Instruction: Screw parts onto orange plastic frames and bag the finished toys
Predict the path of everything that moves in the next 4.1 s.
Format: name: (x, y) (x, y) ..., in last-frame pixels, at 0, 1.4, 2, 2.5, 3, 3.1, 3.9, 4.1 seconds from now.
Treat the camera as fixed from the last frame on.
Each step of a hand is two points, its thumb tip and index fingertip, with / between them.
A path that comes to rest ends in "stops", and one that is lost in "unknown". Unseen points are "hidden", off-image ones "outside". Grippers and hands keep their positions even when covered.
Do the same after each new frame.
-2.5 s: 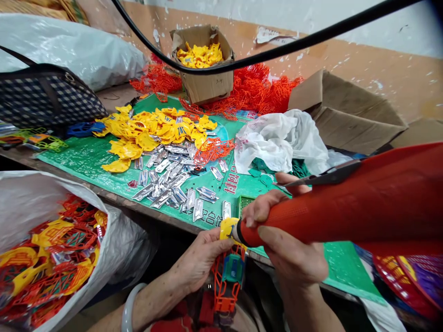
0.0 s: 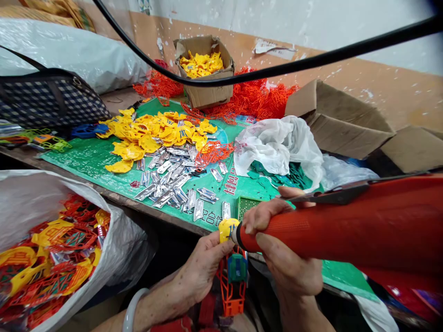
orange toy frame with yellow nose: (233, 267) (203, 253) (179, 229) (175, 219) (189, 222) (190, 221) (192, 217) (188, 213)
small silver plastic part: (208, 193) (208, 193) (204, 193) (208, 186) (190, 227) (192, 226) (194, 220) (190, 214)
left hand: (240, 240)/(242, 239) (205, 219)/(215, 228) (182, 217)/(188, 207) (177, 207)/(179, 199) (184, 198)/(193, 197) (187, 200)/(194, 198) (190, 206)/(195, 200) (188, 205)/(191, 197)

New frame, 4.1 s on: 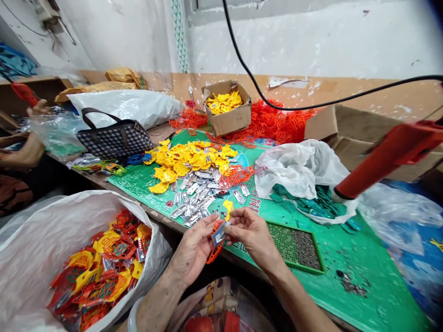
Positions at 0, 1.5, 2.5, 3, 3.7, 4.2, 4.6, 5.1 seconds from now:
orange toy frame with yellow nose: (218, 232) (207, 220) (199, 218) (212, 221) (228, 214) (238, 225) (240, 227) (240, 229)
small silver plastic part: (220, 233) (226, 222) (226, 222) (219, 225) (231, 225) (234, 229) (237, 232) (240, 236)
left hand: (218, 224)/(220, 217) (198, 212)/(199, 206) (194, 210)/(195, 205) (207, 210)/(208, 206) (229, 227)/(229, 211) (242, 256)/(251, 233) (238, 257)/(254, 231) (234, 244)/(238, 222)
right hand: (222, 227)/(231, 217) (231, 218)/(235, 211) (228, 218)/(232, 213) (222, 221)/(225, 215) (233, 227)/(234, 227) (249, 255)/(252, 243) (253, 246)/(248, 234) (244, 243)/(260, 217)

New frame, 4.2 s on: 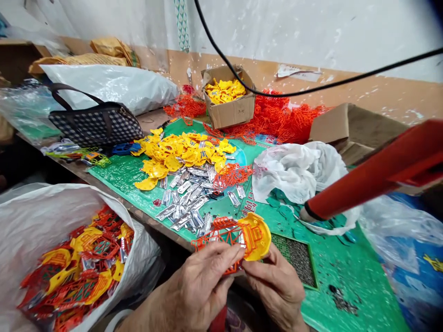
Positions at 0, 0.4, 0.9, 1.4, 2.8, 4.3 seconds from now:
orange toy frame with yellow nose: (230, 242) (233, 244) (233, 245) (230, 252) (226, 244) (226, 235)
small silver plastic part: (226, 248) (228, 251) (231, 256) (225, 261) (229, 255) hidden
left hand: (233, 281)/(245, 256) (228, 280)/(249, 254) (224, 261)/(231, 235) (225, 251)/(230, 239) (227, 250)/(228, 235) (229, 255)/(237, 231)
right hand: (240, 277)/(245, 268) (246, 268)/(242, 254) (236, 262)/(256, 236) (231, 256)/(243, 229) (228, 262)/(225, 256) (246, 258)/(245, 244)

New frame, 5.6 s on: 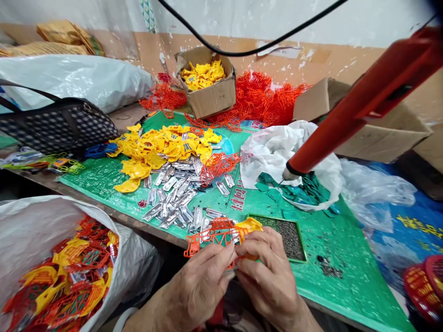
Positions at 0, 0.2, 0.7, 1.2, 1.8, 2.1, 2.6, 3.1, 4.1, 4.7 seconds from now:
orange toy frame with yellow nose: (221, 237) (221, 238) (222, 237) (224, 240) (226, 238) (226, 237) (227, 241) (234, 243) (233, 255) (232, 257)
left hand: (226, 270)/(238, 246) (226, 269)/(238, 246) (228, 270)/(240, 251) (222, 273)/(240, 257) (225, 273)/(242, 261) (225, 270)/(242, 260) (227, 276)/(246, 267) (223, 262)/(228, 245) (240, 265)/(226, 237) (241, 271)/(233, 245)
right hand: (244, 263)/(238, 272) (244, 262)/(239, 271) (244, 262)/(239, 272) (247, 264)/(241, 274) (250, 265)/(245, 277) (252, 265)/(244, 275) (248, 268)/(245, 273) (249, 263)/(249, 245) (245, 268)/(238, 262) (251, 270)/(248, 289)

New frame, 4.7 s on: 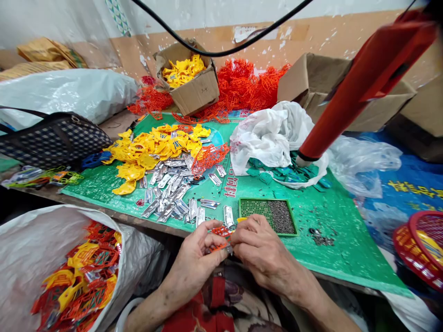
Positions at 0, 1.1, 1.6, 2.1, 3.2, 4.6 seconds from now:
orange toy frame with yellow nose: (221, 237) (229, 225) (226, 224) (223, 222) (225, 234) (214, 271)
small silver plastic part: (228, 249) hidden hidden hidden hidden (220, 256)
left hand: (230, 248)/(224, 228) (208, 266)/(217, 273) (208, 248)/(220, 240) (207, 248)/(219, 242) (215, 248)/(216, 263) unknown
right hand: (238, 246)/(237, 263) (242, 242)/(234, 247) (244, 242)/(234, 242) (238, 239)/(230, 239) (228, 251)/(232, 255) (230, 253)/(231, 239)

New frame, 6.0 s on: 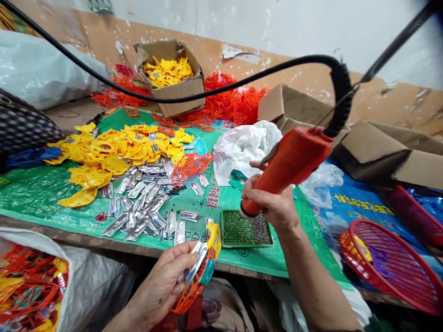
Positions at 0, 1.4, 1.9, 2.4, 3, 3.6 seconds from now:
red electric screwdriver: (285, 168) (280, 185) (295, 181) (312, 184) (303, 185) (310, 200)
orange toy frame with yellow nose: (199, 269) (204, 262) (206, 261) (204, 265) (204, 267) (206, 270)
small silver plastic part: (197, 260) (205, 255) (208, 255) (209, 254) (209, 256) (210, 259)
left hand: (205, 253)/(207, 255) (215, 247)/(211, 253) (216, 250)/(214, 248) (217, 250)/(210, 252) (219, 250)/(212, 253) (221, 253)/(214, 255)
right hand: (245, 190)/(249, 181) (242, 201)/(249, 198) (251, 199)/(258, 191) (245, 223)/(254, 171) (233, 228)/(241, 175) (229, 240)/(236, 196)

